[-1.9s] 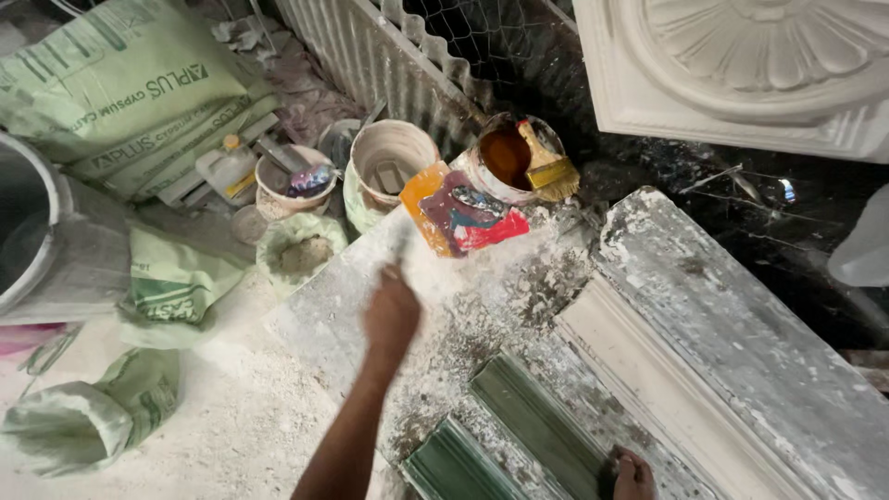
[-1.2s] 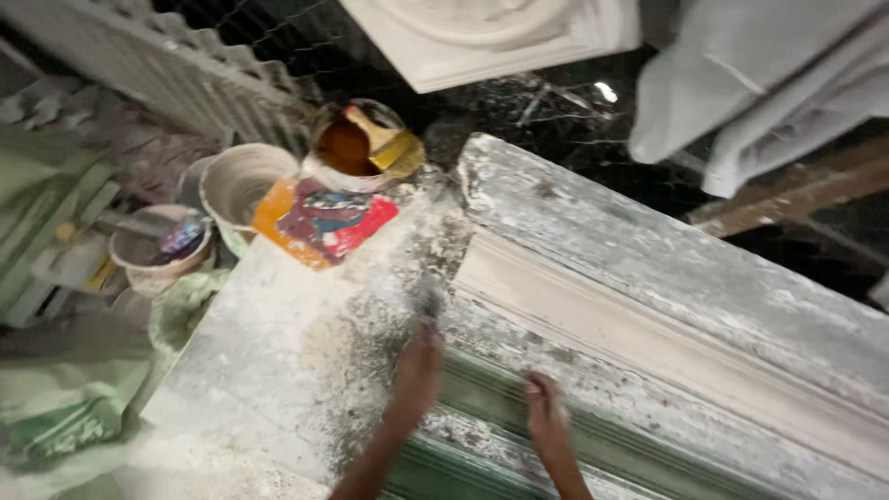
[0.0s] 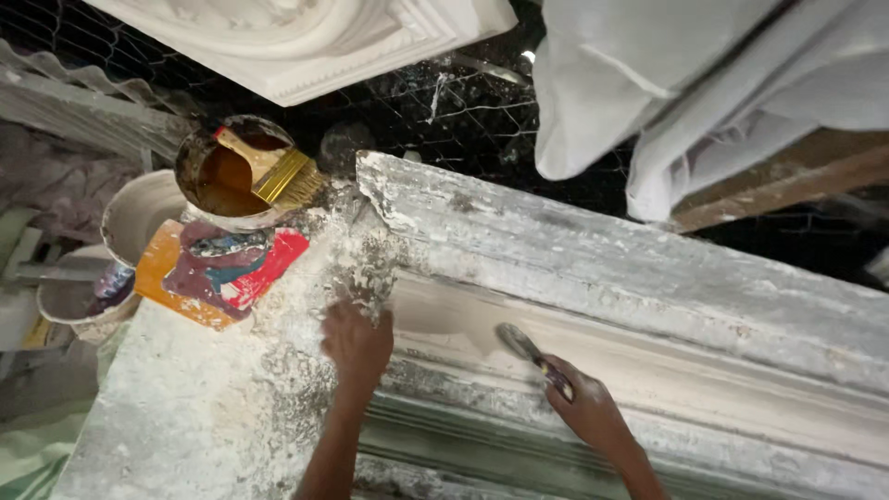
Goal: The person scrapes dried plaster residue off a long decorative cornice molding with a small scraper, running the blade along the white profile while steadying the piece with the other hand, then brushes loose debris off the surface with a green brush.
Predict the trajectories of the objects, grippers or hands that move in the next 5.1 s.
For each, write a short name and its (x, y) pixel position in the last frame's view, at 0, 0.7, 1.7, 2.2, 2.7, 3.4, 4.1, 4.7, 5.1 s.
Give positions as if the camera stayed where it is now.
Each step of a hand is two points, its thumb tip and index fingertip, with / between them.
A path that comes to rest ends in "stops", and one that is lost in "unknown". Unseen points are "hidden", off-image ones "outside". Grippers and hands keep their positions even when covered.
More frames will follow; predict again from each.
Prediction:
small metal scraper with purple handle: (535, 358) (471, 298) (462, 296) (463, 293) (436, 315) (490, 315) (606, 342) (627, 331) (564, 326)
left hand: (388, 312)/(346, 301) (433, 314)/(430, 310) (418, 305)/(418, 293) (409, 300)/(416, 273) (437, 327)/(432, 317) (462, 312)/(470, 306) (580, 333)/(572, 334) (615, 316)/(601, 313) (538, 325)/(559, 317)
right hand: (551, 390)/(551, 358) (488, 316)/(478, 301) (473, 313)/(464, 291) (476, 311)/(467, 285) (535, 401)/(535, 383) (652, 432)/(681, 424) (648, 430)/(680, 423) (631, 421)/(671, 414) (753, 456)/(785, 441)

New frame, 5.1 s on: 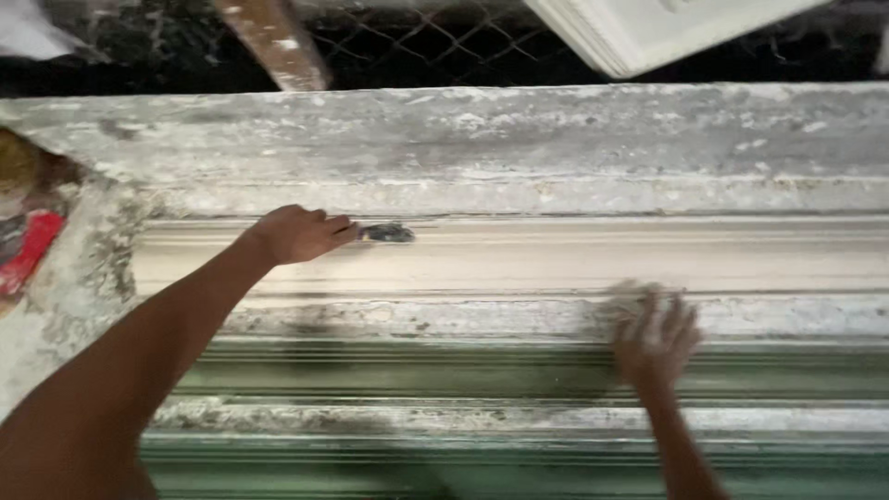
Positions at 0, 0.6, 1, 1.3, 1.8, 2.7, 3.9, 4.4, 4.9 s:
small metal scraper with purple handle: (369, 232) (398, 236) (411, 235) (573, 237) (499, 231) (657, 224) (684, 224) outside (888, 227)
left hand: (334, 237)/(364, 224) (365, 241)/(390, 230) (372, 229)/(405, 225) (548, 237)/(541, 239) (467, 227)/(484, 221) (634, 221)/(643, 212) (642, 228)/(666, 214) (887, 225)/(882, 222) (868, 223)/(880, 215)
right hand: (613, 313)/(640, 287) (638, 321)/(669, 295) (642, 324)/(671, 298) (641, 318)/(670, 293) (634, 314)/(665, 288) (821, 316)/(848, 290) (839, 310)/(872, 283) (833, 317)/(869, 291) outside

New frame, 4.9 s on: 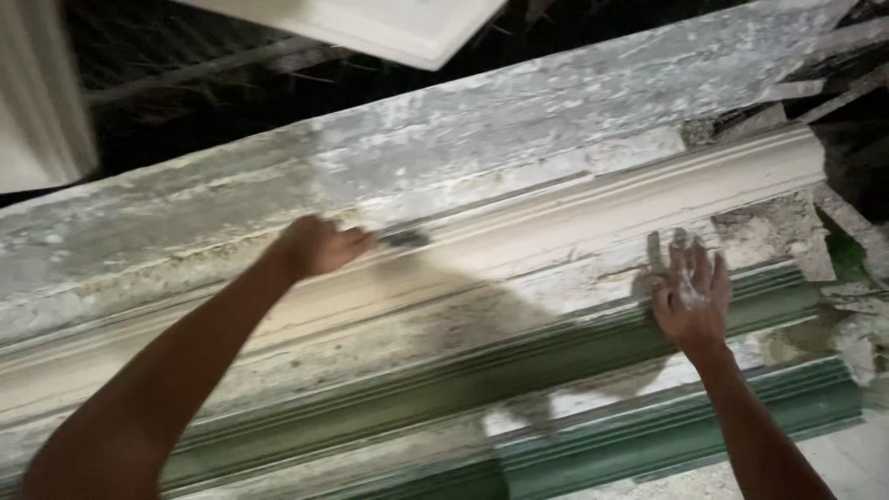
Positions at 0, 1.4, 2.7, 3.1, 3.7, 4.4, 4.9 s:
small metal scraper with purple handle: (386, 240) (747, 148) (111, 493) outside outside outside outside
left hand: (352, 247)/(375, 232) (713, 160)/(702, 162) outside/(129, 498) outside outside outside outside
right hand: (655, 281)/(669, 242) (676, 265)/(689, 230) (249, 411)/(241, 397) (58, 463)/(50, 436) (6, 408)/outside outside outside

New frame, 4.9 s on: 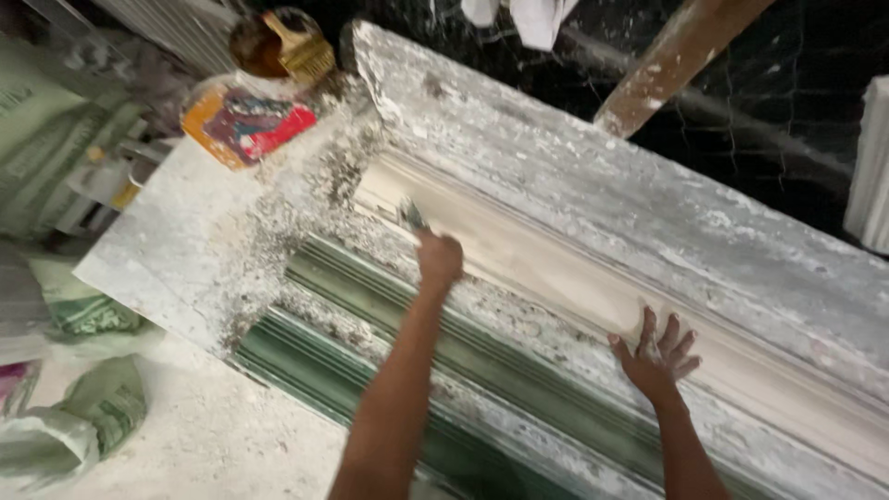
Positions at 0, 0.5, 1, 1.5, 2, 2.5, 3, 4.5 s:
small metal scraper with purple handle: (417, 222) (437, 229) (388, 209) (357, 202) (407, 237) (478, 266) (563, 310) (789, 423)
left hand: (463, 234)/(459, 243) (465, 229)/(459, 230) (419, 210)/(397, 207) (370, 195)/(358, 195) (379, 256)/(395, 242) (451, 275)/(452, 269) (526, 321)/(526, 320) (759, 430)/(758, 426)
right hand: (607, 335)/(646, 303) (603, 334)/(644, 301) (607, 336)/(646, 306) (604, 335)/(640, 303) (598, 380)/(626, 359) (578, 405)/(622, 401) (575, 403)/(619, 402) outside

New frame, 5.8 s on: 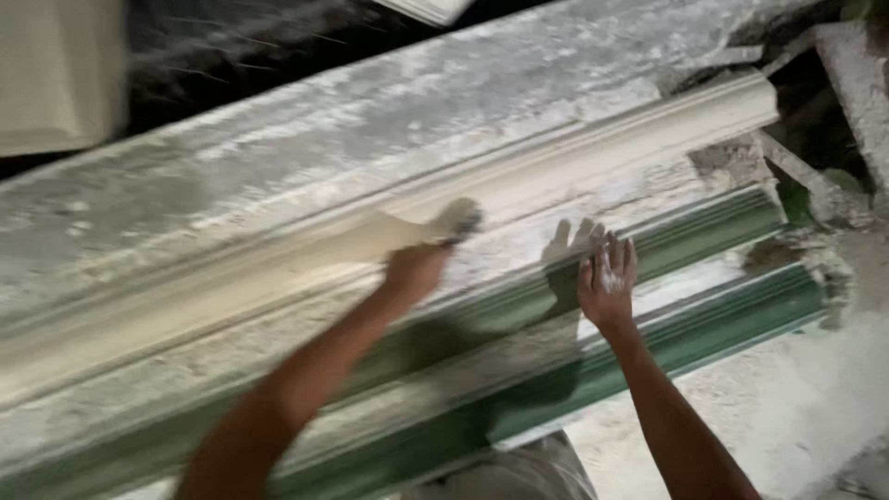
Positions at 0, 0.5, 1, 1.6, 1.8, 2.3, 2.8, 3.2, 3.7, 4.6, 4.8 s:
small metal scraper with purple handle: (457, 233) (528, 207) (578, 197) (624, 191) (706, 162) (708, 153) (737, 145) (760, 130) (712, 196) (769, 151) (777, 171)
left hand: (442, 260)/(440, 263) (516, 233)/(512, 234) (573, 227)/(571, 224) (621, 209)/(615, 216) (698, 185)/(694, 185) (719, 170)/(711, 175) (733, 167)/(729, 169) (744, 157)/(744, 163) (717, 220)/(716, 200) (642, 133)/(635, 112) (645, 134)/(639, 113)
right hand: (583, 263)/(590, 248) (659, 221)/(667, 198) (676, 212)/(693, 188) (734, 201)/(752, 183) (733, 207)/(754, 186) (739, 204)/(752, 185) (733, 207)/(741, 192) (736, 204)/(745, 190) (708, 219)/(696, 205) (791, 166)/(781, 156) (795, 182)/(781, 174)

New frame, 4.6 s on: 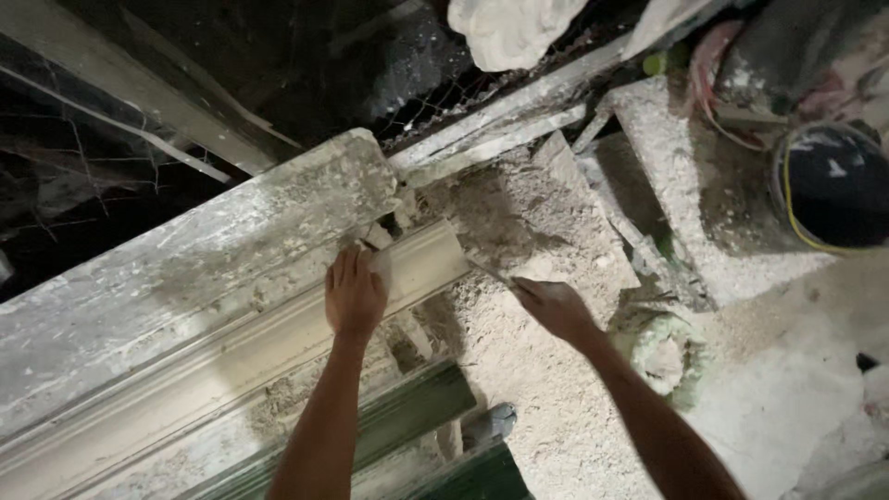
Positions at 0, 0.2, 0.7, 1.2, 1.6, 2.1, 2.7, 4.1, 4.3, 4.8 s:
small metal scraper with purple handle: (503, 279) (518, 298) (518, 294) (496, 284) (502, 288) (503, 267) (489, 242) (372, 417) outside outside
left hand: (373, 274)/(364, 252) (374, 276)/(365, 254) (375, 279)/(364, 255) (375, 280)/(366, 255) (377, 280)/(369, 258) (376, 278)/(367, 255) (381, 281)/(370, 254) (372, 449)/(397, 453) outside outside
right hand: (522, 297)/(519, 282) (531, 312)/(525, 298) (529, 313)/(524, 298) (519, 298)/(519, 285) (520, 302)/(521, 296) (509, 284)/(508, 270) (495, 248)/(489, 228) (399, 430)/(400, 444) outside outside

